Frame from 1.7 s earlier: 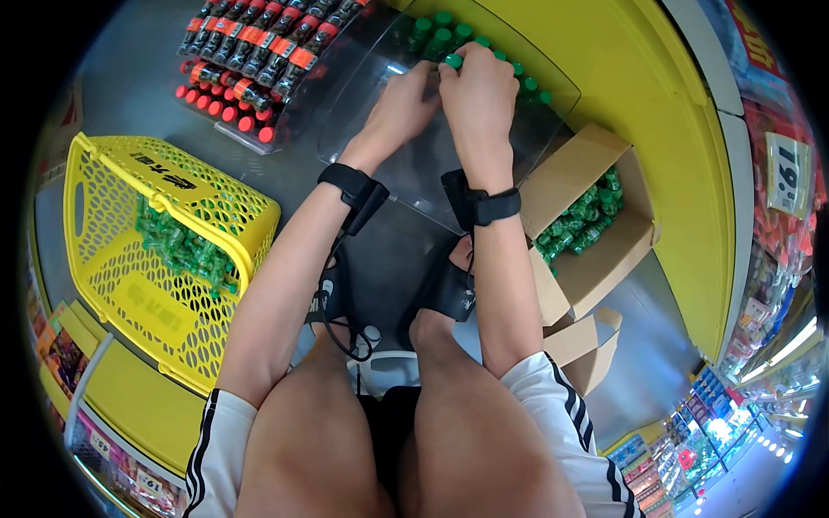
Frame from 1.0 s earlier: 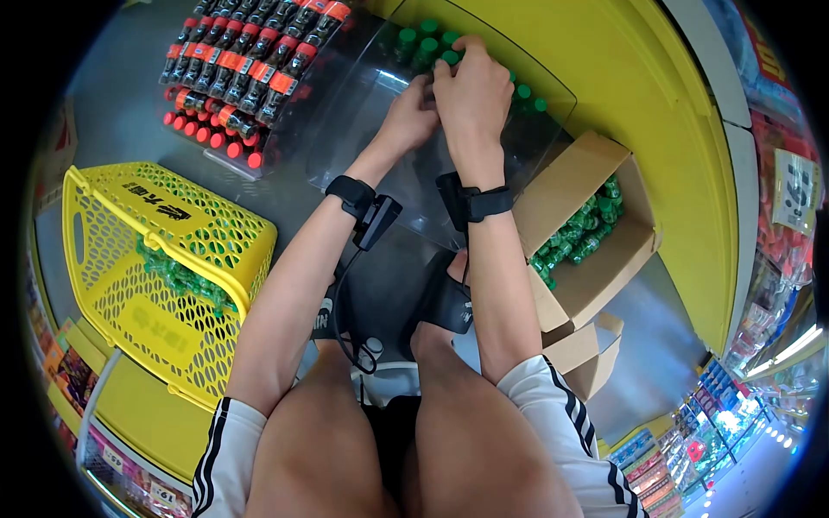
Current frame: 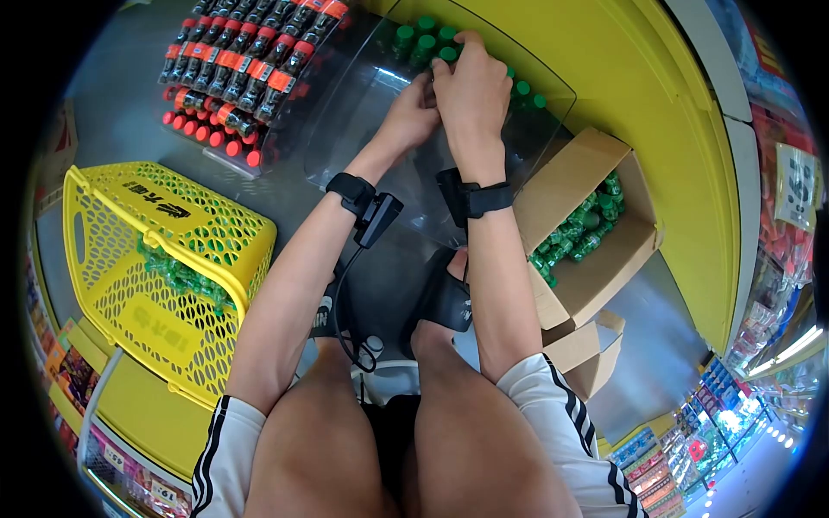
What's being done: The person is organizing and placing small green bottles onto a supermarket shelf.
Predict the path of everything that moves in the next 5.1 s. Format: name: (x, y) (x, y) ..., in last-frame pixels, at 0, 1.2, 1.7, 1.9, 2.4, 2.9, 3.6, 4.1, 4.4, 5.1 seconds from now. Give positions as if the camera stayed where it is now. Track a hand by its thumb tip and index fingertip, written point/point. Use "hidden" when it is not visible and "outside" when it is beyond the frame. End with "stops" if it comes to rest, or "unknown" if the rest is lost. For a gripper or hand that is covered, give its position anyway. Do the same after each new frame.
small green bottle: hidden hidden hidden hidden hidden hidden (608, 236) (603, 269) (576, 266) (489, 163)
left hand: (460, 97)/(448, 70) (506, 211)/(526, 189) (561, 239)/(596, 232) (568, 246)/(589, 243) (571, 234)/(576, 226) (575, 235)/(586, 229) (585, 247)/(602, 238) (564, 254)/(585, 243) (519, 231)/(556, 220) (446, 155)/(472, 134)
right hand: (438, 59)/(460, 41) (454, 252)/(460, 243) (588, 283)/(595, 280) (602, 262)/(604, 247) (596, 226)/(596, 205) (602, 226)/(600, 189) (596, 232)/(595, 213) (589, 268)/(598, 252) (562, 269)/(576, 253) (490, 162)/(503, 152)

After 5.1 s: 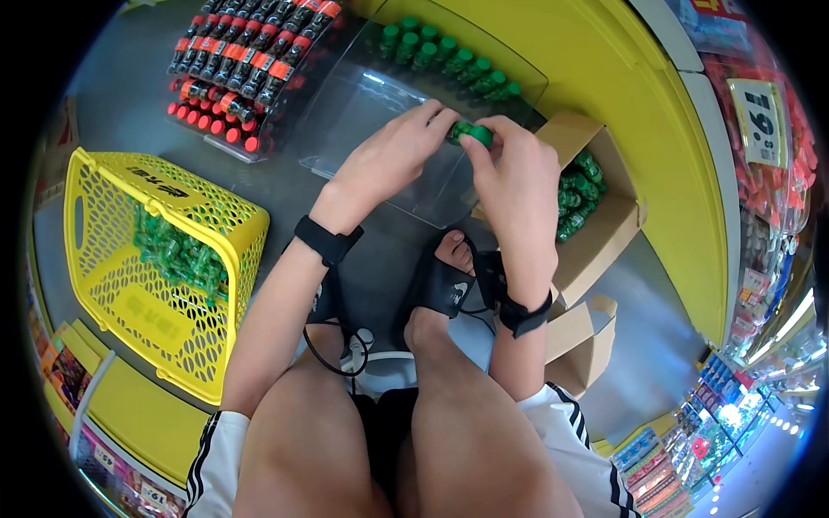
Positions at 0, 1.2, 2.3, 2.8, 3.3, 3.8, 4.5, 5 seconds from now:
small green bottle: (466, 133) (443, 76) (443, 70) stops
left hand: (429, 136)/(453, 115) (434, 113)/(432, 90) (449, 106)/(446, 88) (451, 103)/(443, 88) (439, 129)/(437, 114) (462, 169)/(467, 139) (538, 215)/(550, 209) (526, 219)/(524, 218)
right hand: (468, 134)/(480, 126) (439, 64)/(450, 55) (446, 62)/(455, 50) (443, 63)/(454, 51) (384, 64)/(389, 54) (396, 144)/(401, 131) (575, 233)/(585, 222) (556, 210)/(553, 185)

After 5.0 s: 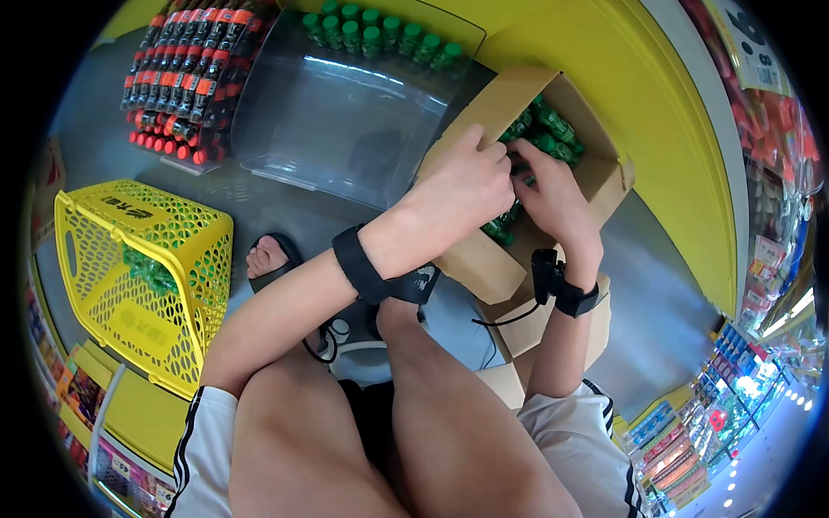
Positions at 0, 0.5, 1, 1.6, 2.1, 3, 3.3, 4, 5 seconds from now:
small green bottle: hidden (527, 179) (535, 188) (533, 183) (507, 164) (376, 123) (338, 89) (377, 70) (384, 50)
left hand: (474, 189)/(471, 189) (483, 185)/(488, 178) (492, 182)/(509, 169) (495, 182)/(509, 164) (464, 157)/(481, 131) (332, 115)/(357, 87) (322, 95)/(332, 68) (385, 86)/(375, 74) (400, 77)/(394, 56)
right hand: (513, 175)/(505, 147) (521, 186)/(520, 170) (544, 186)/(546, 176) (549, 194)/(552, 179) (526, 187)/(531, 161) (401, 147)/(412, 108) (346, 96)/(363, 73) (373, 61)/(385, 48) (384, 46)/(397, 31)

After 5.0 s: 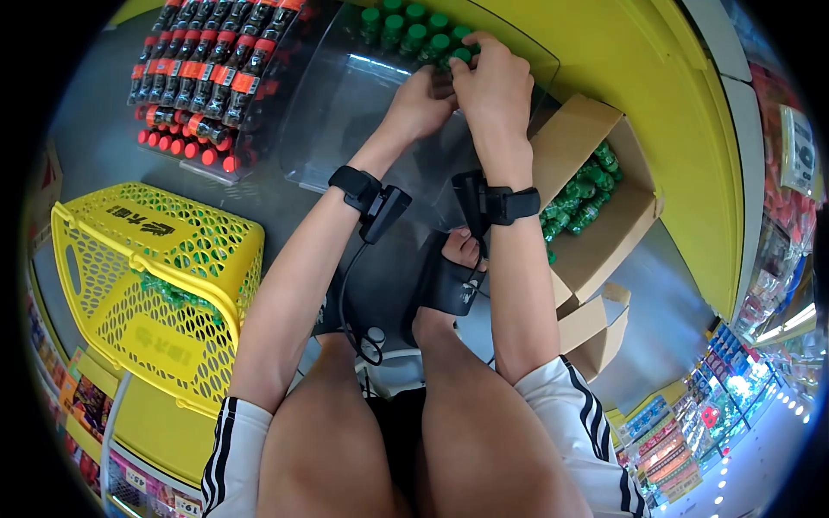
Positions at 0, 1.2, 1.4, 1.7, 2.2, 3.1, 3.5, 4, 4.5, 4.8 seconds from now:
left hand: (463, 93)/(452, 66) (453, 90)/(443, 67) (449, 90)/(439, 65) (445, 94)/(433, 68) (443, 116)/(443, 105) (574, 223)/(581, 218) (574, 208)/(585, 198) (579, 194)/(585, 188) (598, 216)/(597, 216) (582, 214)/(604, 205)
right hand: (453, 59)/(467, 44) (462, 58)/(469, 44) (460, 58)/(468, 43) (456, 53)/(463, 37) (374, 102)/(373, 85) (608, 233)/(610, 231) (605, 214)/(613, 198) (607, 204)/(616, 177) (609, 207)/(605, 175) (605, 215)/(609, 189)

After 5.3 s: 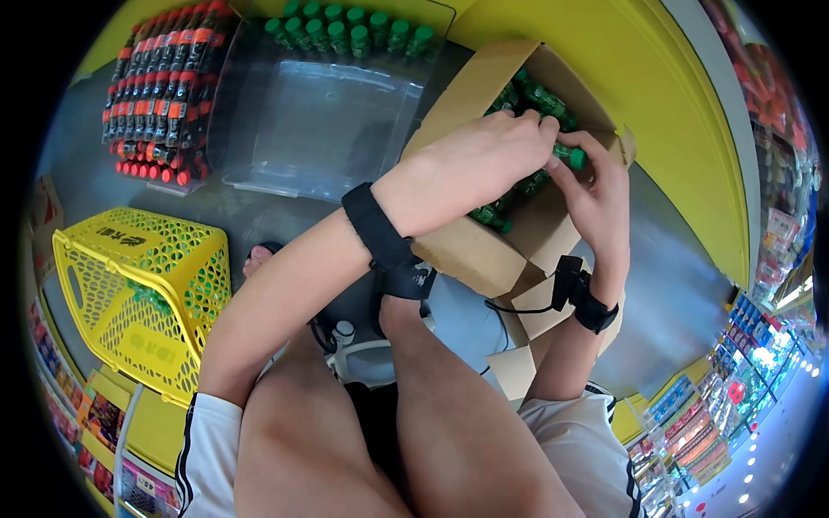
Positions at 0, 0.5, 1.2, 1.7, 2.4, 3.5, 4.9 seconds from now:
small green bottle: (562, 154) (549, 163) (485, 155) (393, 97) (375, 60) (386, 54) (368, 51)
left hand: (505, 152)/(536, 133) (506, 155)/(518, 136) (436, 151)/(440, 120) (370, 110)/(369, 77) (371, 81)/(356, 62) (390, 76)/(378, 71) (379, 88)/(382, 69)
right hand: (548, 155)/(554, 139) (558, 172)/(555, 149) (500, 175)/(511, 155) (373, 102)/(392, 83) (355, 53)/(372, 40) (369, 45)/(381, 31) (354, 33)/(375, 22)

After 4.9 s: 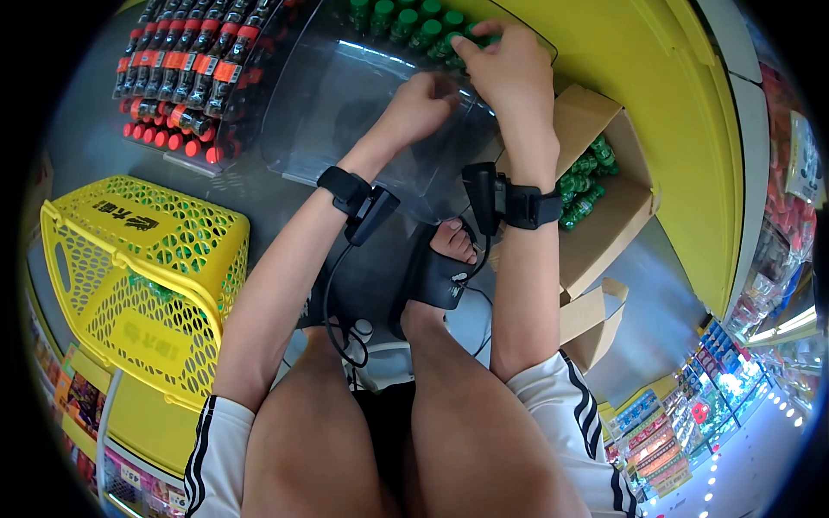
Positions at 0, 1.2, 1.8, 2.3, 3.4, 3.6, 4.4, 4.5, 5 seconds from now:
small green bottle: hidden hidden hidden hidden (542, 253) (545, 256) (557, 242) (555, 242) (557, 227)
left hand: (452, 97)/(453, 75) (541, 185)/(556, 177) (559, 217)/(559, 216) (534, 219)/(527, 223) (544, 223)/(541, 226) (553, 232)/(554, 233) (516, 221)/(547, 212) (504, 218)/(542, 210) (518, 215)/(547, 197)
right hand: (461, 41)/(480, 35) (568, 213)/(598, 210) (603, 189)/(603, 184) (568, 228)/(560, 212) (553, 256)/(554, 242) (550, 256)/(559, 241) (558, 262)/(565, 241) (558, 262)/(567, 242) (578, 249)/(588, 233)

